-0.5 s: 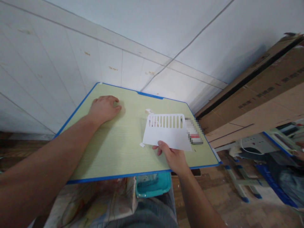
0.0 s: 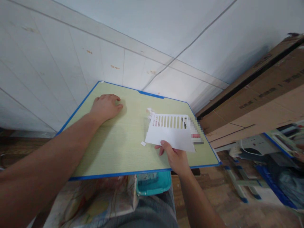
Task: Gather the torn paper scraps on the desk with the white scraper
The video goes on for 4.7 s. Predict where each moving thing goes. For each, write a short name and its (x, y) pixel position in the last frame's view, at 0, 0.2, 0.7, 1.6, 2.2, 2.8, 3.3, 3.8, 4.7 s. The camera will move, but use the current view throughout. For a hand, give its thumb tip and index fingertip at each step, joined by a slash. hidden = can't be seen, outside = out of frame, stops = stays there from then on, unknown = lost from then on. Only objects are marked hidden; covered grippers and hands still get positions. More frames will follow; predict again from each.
white slotted plastic scraper: (170, 132) (169, 132) (164, 136) (167, 140) (168, 143) (170, 144) (177, 142) (174, 144) (180, 135)
right hand: (161, 140)/(160, 153) (160, 142)/(159, 153) (157, 147)/(158, 160) (157, 149)/(159, 165) (158, 153)/(153, 163) (159, 155)/(158, 167) (169, 154)/(170, 166) (169, 156)/(170, 166) (170, 142)/(168, 151)

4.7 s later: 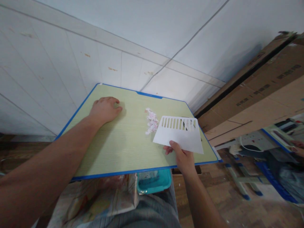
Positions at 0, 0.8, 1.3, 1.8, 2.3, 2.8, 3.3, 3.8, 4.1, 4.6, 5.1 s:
white slotted plastic scraper: (179, 134) (171, 129) (168, 131) (167, 131) (167, 131) (164, 133) (165, 136) (164, 137) (162, 137) (161, 140) (162, 144)
left hand: (120, 107)/(119, 103) (120, 107)/(118, 103) (119, 107)/(118, 103) (119, 107)/(117, 103) (120, 107)/(118, 103) (120, 107)/(117, 103) (125, 108)/(121, 101) (128, 113)/(126, 105) (123, 121)/(122, 110) (115, 132)/(115, 121) (114, 132)/(115, 121)
right hand: (169, 141)/(167, 150) (162, 137)/(162, 150) (160, 139)/(163, 151) (161, 141)/(162, 153) (160, 141)/(158, 153) (157, 143)/(159, 157) (158, 145)/(158, 160) (156, 147)/(158, 163) (155, 148)/(157, 163) (153, 152)/(152, 167) (153, 157)/(152, 172)

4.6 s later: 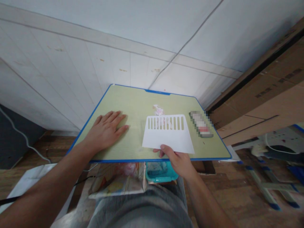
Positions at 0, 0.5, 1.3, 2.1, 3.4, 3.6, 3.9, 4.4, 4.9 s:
white slotted plastic scraper: (167, 133) (168, 137) (163, 139) (193, 131) (194, 125) (197, 125) (203, 126) (174, 118) (175, 122)
left hand: (126, 126)/(126, 117) (125, 126)/(126, 117) (126, 125)/(125, 117) (124, 126)/(124, 118) (137, 109)/(135, 106) (137, 109)/(135, 106) (137, 108)/(135, 105) (137, 106)/(136, 105) (134, 105)/(133, 104)
right hand: (159, 143)/(159, 158) (159, 148)/(159, 162) (154, 152)/(157, 167) (181, 137)/(179, 147) (186, 130)/(182, 139) (188, 131)/(185, 139) (190, 131)/(186, 138) (167, 127)/(167, 138) (168, 132)/(168, 140)

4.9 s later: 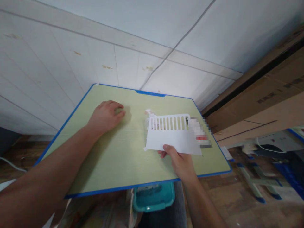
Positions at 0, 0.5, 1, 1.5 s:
white slotted plastic scraper: (171, 134) (174, 137) stops
right hand: (163, 146)/(162, 156) (166, 148)/(165, 159) (167, 150)/(164, 160) (167, 150)/(165, 161)

